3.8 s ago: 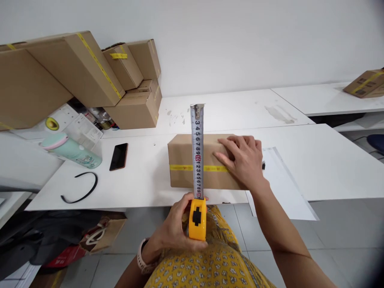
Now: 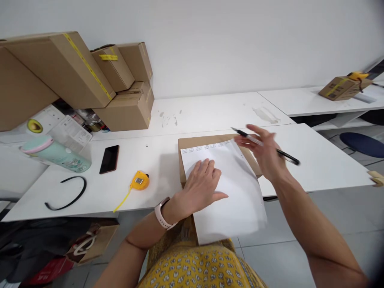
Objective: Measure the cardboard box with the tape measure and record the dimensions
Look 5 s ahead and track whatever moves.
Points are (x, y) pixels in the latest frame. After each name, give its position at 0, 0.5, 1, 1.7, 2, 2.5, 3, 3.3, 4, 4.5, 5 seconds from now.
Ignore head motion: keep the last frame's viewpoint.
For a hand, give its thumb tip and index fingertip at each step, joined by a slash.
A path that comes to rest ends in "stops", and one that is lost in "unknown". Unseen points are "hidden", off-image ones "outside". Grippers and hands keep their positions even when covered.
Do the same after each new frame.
white sheet of paper: (223, 189) (222, 178) (222, 168) stops
black and clear pen: (266, 146) (250, 138) (255, 127) stops
left hand: (227, 196)/(215, 174) (242, 186)/(231, 160) (239, 184)/(234, 160) (239, 182)/(234, 160) (239, 182)/(234, 160) (239, 182)/(233, 160) (242, 184)/(233, 160) stops
right hand: (275, 130)/(248, 130) (226, 135)/(229, 134) (229, 136)/(233, 139) (231, 139)/(237, 142) stops

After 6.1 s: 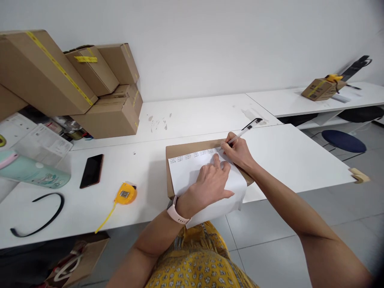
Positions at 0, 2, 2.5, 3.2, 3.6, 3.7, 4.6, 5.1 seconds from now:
yellow tape measure: (126, 194) (125, 195) (127, 194) (175, 229) (154, 197) (145, 188) (148, 168) (148, 170)
white sheet of paper: (208, 185) (268, 182) (261, 188) (255, 218) stops
black and clear pen: (241, 132) (302, 194) (252, 183) (247, 207) stops
left hand: (232, 194)/(223, 167) (131, 196)/(121, 187) (133, 192)/(126, 186) (171, 232)/(185, 204) (152, 192)/(163, 179) (144, 180)/(155, 172) (149, 162)/(159, 159) (150, 164)/(159, 160)
right hand: (223, 146)/(228, 147) (281, 180)/(291, 184) (260, 178)/(258, 165) (192, 214)/(202, 221) (249, 163)/(255, 176) (254, 150)/(258, 161) (231, 151)/(231, 162) (230, 153)/(233, 163)

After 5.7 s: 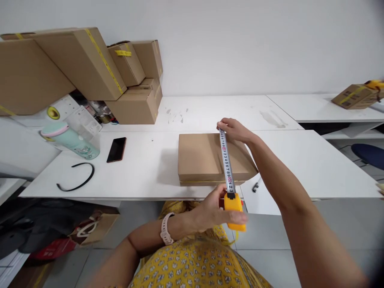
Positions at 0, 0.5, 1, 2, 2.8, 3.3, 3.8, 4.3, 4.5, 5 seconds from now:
brown cardboard box with yellow tape: (215, 159) (215, 159) (215, 159) (215, 159) (215, 159) (215, 152) (214, 154) (212, 149) (212, 146) (209, 151)
yellow tape measure: (234, 210) (240, 210) (240, 209) (196, 189) (151, 186) (167, 185) (183, 194) (205, 209) (202, 207) (187, 196)
black and clear pen: (258, 183) (258, 183) (258, 183) (260, 180) (287, 179) (269, 175) (260, 148) (240, 146) (235, 145) (234, 143)
left hand: (249, 232)/(238, 202) (260, 212)/(241, 196) (257, 211)/(241, 196) (206, 203)/(200, 173) (160, 190)/(154, 178) (169, 194)/(171, 172) (189, 217)/(194, 181) (212, 229)/(214, 203) (209, 228)/(212, 201) (187, 201)/(198, 187)
right hand: (221, 125)/(224, 132) (236, 148)/(227, 147) (236, 151)/(227, 142) (261, 169)/(267, 172) (289, 172)/(290, 173) (255, 161)/(260, 162) (244, 139)/(249, 137) (239, 143)/(233, 143) (231, 142)/(229, 139) (223, 144)/(232, 140)

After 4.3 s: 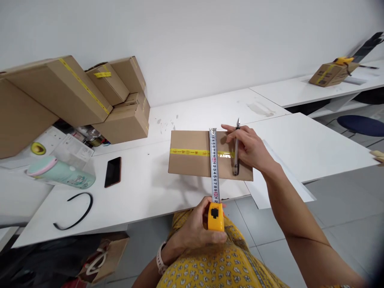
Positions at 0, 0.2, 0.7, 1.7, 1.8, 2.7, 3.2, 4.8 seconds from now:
brown cardboard box with yellow tape: (210, 155) (209, 152) (207, 156) (203, 162) (203, 162) (203, 162) (203, 162) hidden
yellow tape measure: (215, 218) (212, 217) (194, 210) (184, 212) (187, 214) (187, 240) (173, 223) (139, 181)
black and clear pen: (236, 147) (232, 147) (230, 145) (221, 147) (220, 147) (271, 148) (243, 206) (241, 162)
left hand: (228, 240)/(223, 209) (224, 240)/(221, 208) (195, 217)/(204, 197) (184, 207)/(196, 200) (187, 208)/(199, 201) (190, 284)/(201, 227) (181, 239)/(160, 182) unknown
right hand: (234, 143)/(228, 144) (227, 143)/(224, 141) (220, 146)/(227, 141) (220, 145)/(214, 145) (220, 146)/(214, 145) (237, 133)/(249, 133) (214, 189)/(227, 197) (237, 153)/(237, 153)

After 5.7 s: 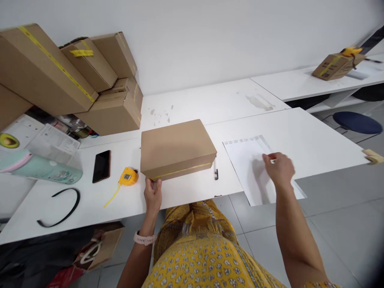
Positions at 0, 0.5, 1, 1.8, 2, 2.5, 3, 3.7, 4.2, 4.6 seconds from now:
brown cardboard box with yellow tape: (177, 150) (176, 149) (177, 149) (204, 152) (202, 156) (206, 152) (212, 155) stops
white sheet of paper: (259, 169) (259, 169) (259, 169) (240, 169) (233, 170) (223, 177) (225, 178) (230, 176) stops
black and clear pen: (215, 170) (220, 168) (289, 155) (277, 144) (273, 140) (261, 151) (225, 130) (215, 127) (211, 126) (208, 128)
left hand: (160, 178)/(157, 177) (162, 179)/(156, 175) (161, 178)/(150, 168) (180, 165)/(177, 153) (184, 165)/(184, 153) (200, 168)/(199, 152) (212, 181)/(205, 156) (196, 187)/(196, 160) (194, 191)/(195, 162) (195, 191)/(194, 162)
right hand: (262, 153)/(266, 157) (222, 165)/(215, 164) (282, 154)/(281, 153) unknown

